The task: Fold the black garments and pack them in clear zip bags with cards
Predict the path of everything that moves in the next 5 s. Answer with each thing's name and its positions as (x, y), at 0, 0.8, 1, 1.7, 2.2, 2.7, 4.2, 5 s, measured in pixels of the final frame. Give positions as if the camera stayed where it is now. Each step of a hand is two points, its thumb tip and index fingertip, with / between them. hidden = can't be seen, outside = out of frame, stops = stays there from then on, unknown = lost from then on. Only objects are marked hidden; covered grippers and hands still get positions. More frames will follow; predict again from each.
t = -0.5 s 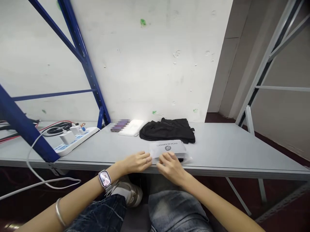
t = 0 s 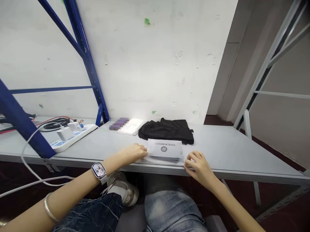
clear zip bag packed with black garment and card: (165, 151) (163, 153) (164, 158) (225, 153) (203, 131) stops
black garment: (166, 131) (166, 131) (166, 131) (166, 131) (166, 131) (165, 130) (167, 136) (164, 141)
left hand: (140, 153)/(140, 158) (159, 147)/(159, 141) (160, 149)/(161, 142) (154, 145)/(155, 137) (154, 144)/(154, 139) (147, 138)/(151, 135) (140, 134)/(141, 136) (137, 137)/(132, 140)
right hand: (186, 164)/(186, 167) (164, 161)/(163, 147) (173, 181)/(164, 159) (231, 164)/(225, 154) (195, 135)/(199, 129) (189, 137)/(186, 136) (196, 134)/(195, 137) (187, 133)/(185, 129)

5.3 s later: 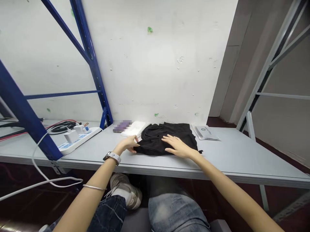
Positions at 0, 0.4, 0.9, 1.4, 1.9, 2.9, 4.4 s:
black garment: (165, 146) (160, 146) (158, 150) (154, 151) (152, 152) (158, 152) (163, 149)
clear zip bag with card: (136, 129) (136, 129) (136, 129) (136, 129) (136, 129) (131, 132) (141, 142)
left hand: (142, 146)/(138, 142) (143, 130)/(141, 125) (148, 142)/(141, 145) (142, 143)/(138, 144) (163, 144)/(156, 144) (139, 137)/(136, 142) (146, 142)/(144, 145)
right hand: (167, 149)/(163, 141) (149, 158)/(147, 148) (161, 152)/(155, 142) (160, 151)/(156, 144) (168, 141)/(168, 132) (162, 143)/(161, 149) (161, 150)/(159, 144)

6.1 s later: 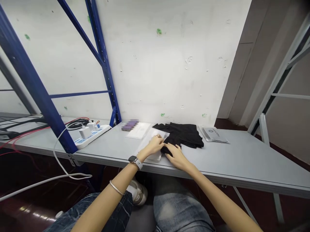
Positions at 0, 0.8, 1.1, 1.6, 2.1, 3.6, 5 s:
black garment: (168, 149) (165, 145) (166, 148) (162, 143) (159, 149) (164, 146) hidden
clear zip bag with card: (153, 143) (155, 142) (154, 142) (154, 144) (155, 146) (161, 145) (161, 152)
left hand: (162, 143)/(162, 147) (165, 142)/(168, 144) (163, 140)/(164, 143) unknown
right hand: (166, 155)/(161, 146) (160, 151)/(155, 140) (162, 149)/(160, 141) (158, 147)/(155, 147) (158, 156)/(153, 147) (146, 161)/(148, 161) (160, 154)/(158, 145)

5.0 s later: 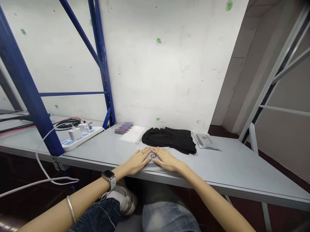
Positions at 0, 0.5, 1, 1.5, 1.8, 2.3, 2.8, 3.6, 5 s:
clear zip bag with card: (154, 158) (157, 171) (213, 132) (206, 139) stops
black garment: (170, 139) (170, 139) (170, 139) (170, 139) (170, 138) (170, 139) (171, 138) (176, 144) (158, 133)
left hand: (152, 159)/(153, 150) (148, 158)/(153, 153) (148, 161)/(152, 154) (144, 149)/(147, 143) (151, 140)/(154, 139) (154, 140)/(154, 141) (160, 139)/(159, 141) (144, 137)/(146, 141) (139, 148)/(145, 147)
right hand: (153, 160)/(151, 151) (167, 187)/(157, 173) (220, 141)/(216, 129) (188, 149)/(184, 140) (187, 148)/(183, 145) (189, 146)/(185, 146) (186, 145)/(184, 143) (199, 160)/(193, 157) (193, 169)/(188, 162)

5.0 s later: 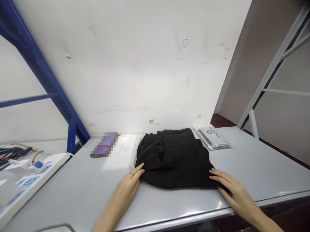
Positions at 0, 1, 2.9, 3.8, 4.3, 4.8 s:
black garment: (174, 168) (177, 201) (172, 205) (191, 216) (188, 213) (169, 216)
left hand: (138, 178)/(146, 171) (132, 197)/(134, 195) (127, 191)/(121, 193) (168, 185)/(165, 175) (169, 197)/(160, 179) (144, 195)/(140, 177)
right hand: (219, 188)/(209, 179) (236, 210)/(225, 200) (183, 189)/(175, 169) (202, 189)/(206, 159) (196, 178)/(190, 168) (181, 223)/(171, 196)

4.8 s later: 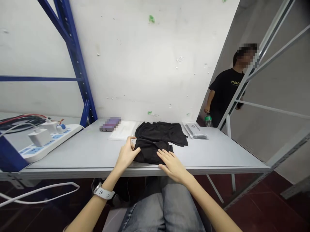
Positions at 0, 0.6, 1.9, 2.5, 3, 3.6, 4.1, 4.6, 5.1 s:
black garment: (153, 151) (149, 154) (155, 156) (162, 157) (165, 156) (169, 149) (162, 154) (162, 151) (159, 151)
clear zip bag with card: (124, 130) (124, 130) (124, 130) (122, 132) (117, 144) (131, 151) (137, 151) (140, 152) (141, 152)
left hand: (139, 148)/(137, 140) (138, 144)/(138, 134) (140, 142)/(143, 136) (133, 138)/(128, 142) (129, 148)/(127, 152) (141, 156)/(140, 161) (148, 154)/(149, 158) (150, 154)/(152, 158) (151, 153)/(154, 157)
right hand: (159, 165)/(156, 152) (159, 169)/(157, 152) (151, 172)/(156, 151) (159, 178)/(157, 155) (162, 176)/(160, 156) (165, 157)/(163, 146) (159, 170)/(152, 154) (155, 164)/(150, 153) (150, 162)/(146, 152)

